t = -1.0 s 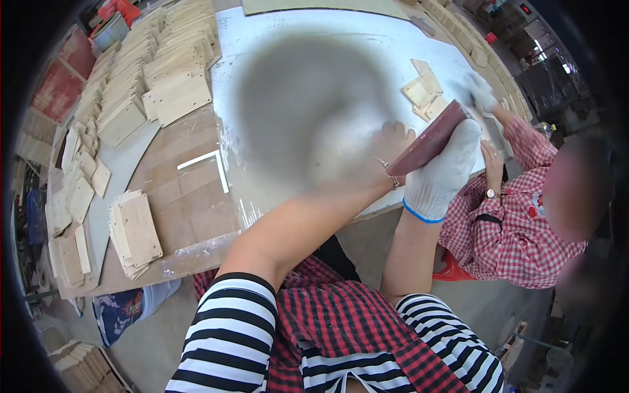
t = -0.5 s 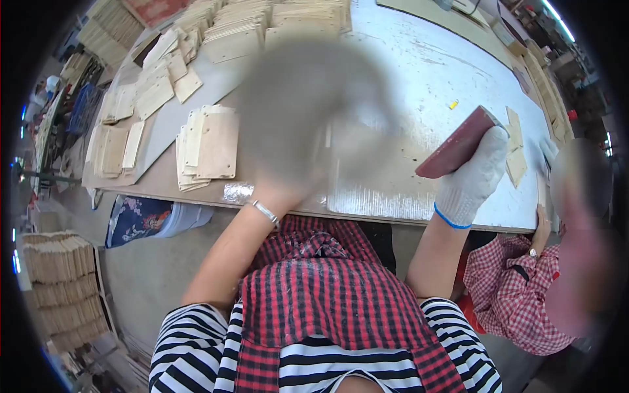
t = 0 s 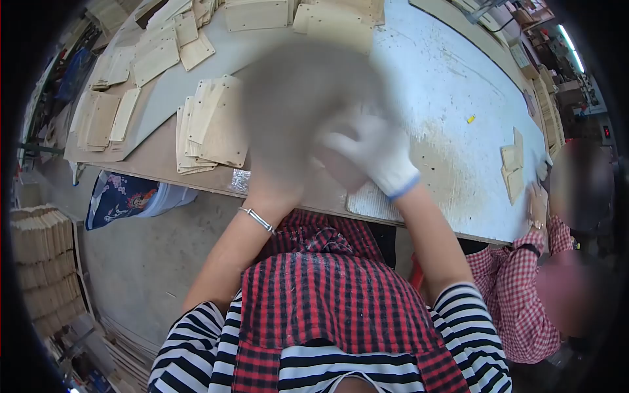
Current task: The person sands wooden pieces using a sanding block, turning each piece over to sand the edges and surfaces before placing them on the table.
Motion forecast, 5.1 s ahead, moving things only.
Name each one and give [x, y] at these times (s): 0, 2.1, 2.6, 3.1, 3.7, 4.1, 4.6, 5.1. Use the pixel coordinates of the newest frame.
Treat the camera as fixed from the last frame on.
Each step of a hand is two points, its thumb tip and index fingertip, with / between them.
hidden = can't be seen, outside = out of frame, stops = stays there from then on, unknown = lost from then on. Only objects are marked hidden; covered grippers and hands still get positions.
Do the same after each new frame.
dark red sanding block: [342, 167] [330, 177] [373, 151] [407, 132] [521, 187] [503, 180] [470, 150] hidden
thin wooden piece with holes: [509, 158] [509, 158] [509, 158] [509, 158] [512, 159] [491, 117] [431, 124] [333, 145]
left hand: [316, 154]/[308, 134] [301, 148]/[290, 119] [301, 145]/[278, 110] [262, 148]/[231, 100] [509, 157]/[522, 147] [477, 140]/[487, 119] [358, 152]/[344, 117] [313, 159]/[307, 129]
right hand: [341, 121]/[350, 90] [320, 144]/[316, 122] [316, 119]/[322, 102] [422, 93]/[429, 85] [544, 191]/[525, 183] [530, 181]/[510, 174] [501, 141]/[487, 133] [341, 91]/[341, 78]

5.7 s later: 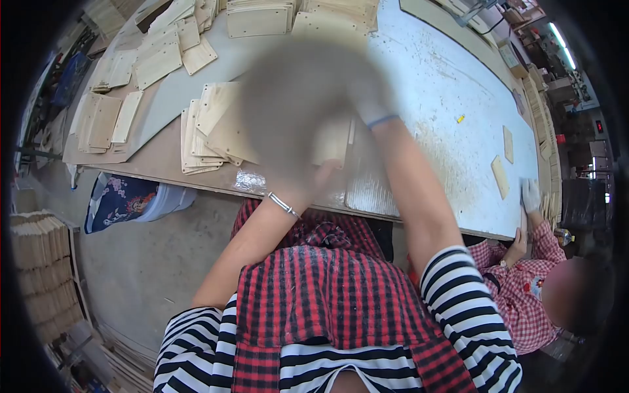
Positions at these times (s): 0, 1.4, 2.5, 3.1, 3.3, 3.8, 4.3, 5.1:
dark red sanding block: hidden hidden [382, 125] [389, 113] [409, 111] [399, 103] [404, 117] [396, 120]
thin wooden piece with holes: [331, 142] [326, 145] [330, 136] [264, 119] [264, 119] [264, 119] hidden hidden
thin wooden piece with holes: [500, 177] [500, 177] [500, 177] [500, 177] [505, 175] [498, 152] [337, 127] [332, 132]
left hand: [322, 157]/[315, 134] [306, 156]/[299, 138] [349, 154]/[330, 126] [459, 169]/[472, 150] [494, 187]/[505, 174] [502, 156]/[506, 140] [348, 151]/[324, 131] [333, 160]/[324, 125]
right hand: [341, 79]/[340, 71] [334, 88]/[339, 75] [398, 100]/[401, 97] [405, 108]/[407, 108] [419, 100]/[413, 109] [413, 91]/[409, 96] [418, 94]/[419, 100] [409, 95]/[411, 100]

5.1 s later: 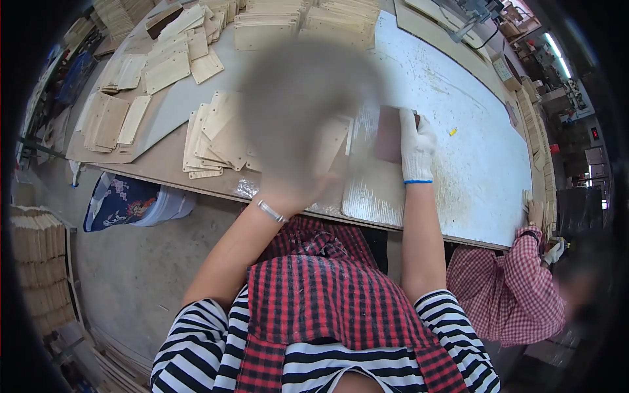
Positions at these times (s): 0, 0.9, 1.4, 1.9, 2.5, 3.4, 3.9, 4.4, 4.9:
dark red sanding block: [390, 135] [384, 134] [380, 133] [372, 138] [330, 180] [353, 152] [330, 157] [336, 148] [390, 101]
thin wooden piece with holes: [330, 145] [324, 153] [329, 161] [332, 155] [327, 158] [321, 162] [318, 165] [321, 162] [330, 155]
left hand: [330, 171]/[323, 138] [295, 164]/[291, 143] [318, 171]/[313, 154] [315, 167]/[311, 150] [311, 164]/[305, 145] [305, 162]/[298, 138] [305, 165]/[299, 141] [304, 163]/[298, 142] [320, 169]/[319, 148]
right hand: [403, 111]/[405, 115] [337, 92]/[345, 82] [401, 104]/[393, 109] [382, 111]/[383, 110] [321, 134]/[319, 110] [338, 124]/[335, 104] [322, 126]/[329, 110] [322, 113]/[319, 98] [390, 92]/[409, 76]

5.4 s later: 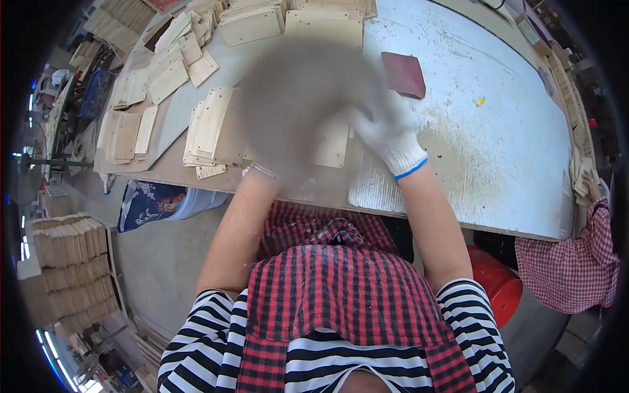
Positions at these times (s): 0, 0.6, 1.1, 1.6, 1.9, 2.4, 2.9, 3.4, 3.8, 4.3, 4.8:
dark red sanding block: [403, 75] [403, 75] [403, 75] [403, 75] [394, 73] [376, 80] [338, 95] stops
thin wooden piece with holes: [332, 140] [333, 140] [333, 141] [332, 138] [331, 138] [326, 141] [296, 112] [296, 112] [296, 112] hidden hidden
stack of thin wooden pieces: [216, 131] [216, 131] [216, 131] [216, 131] [216, 131] [216, 131] [225, 140] [261, 121] [255, 124] [264, 124] [271, 120]
left hand: [291, 102]/[298, 102] [302, 102]/[313, 98] [325, 132]/[320, 105] [323, 135]/[316, 111] [322, 160]/[312, 126] [316, 166]/[301, 132] [237, 134]/[211, 111] [217, 141]/[192, 115] [220, 149]/[188, 123] [237, 139]/[217, 95] [259, 155]/[240, 104]
right hand: [352, 111]/[355, 88] [353, 111]/[355, 90] [351, 111]/[354, 91] [363, 99]/[377, 79] [391, 69]/[419, 50] [312, 89]/[310, 55] [313, 135]/[273, 119] [322, 113]/[306, 103] [284, 96]/[263, 84] [270, 118]/[258, 112] [274, 131]/[234, 89]

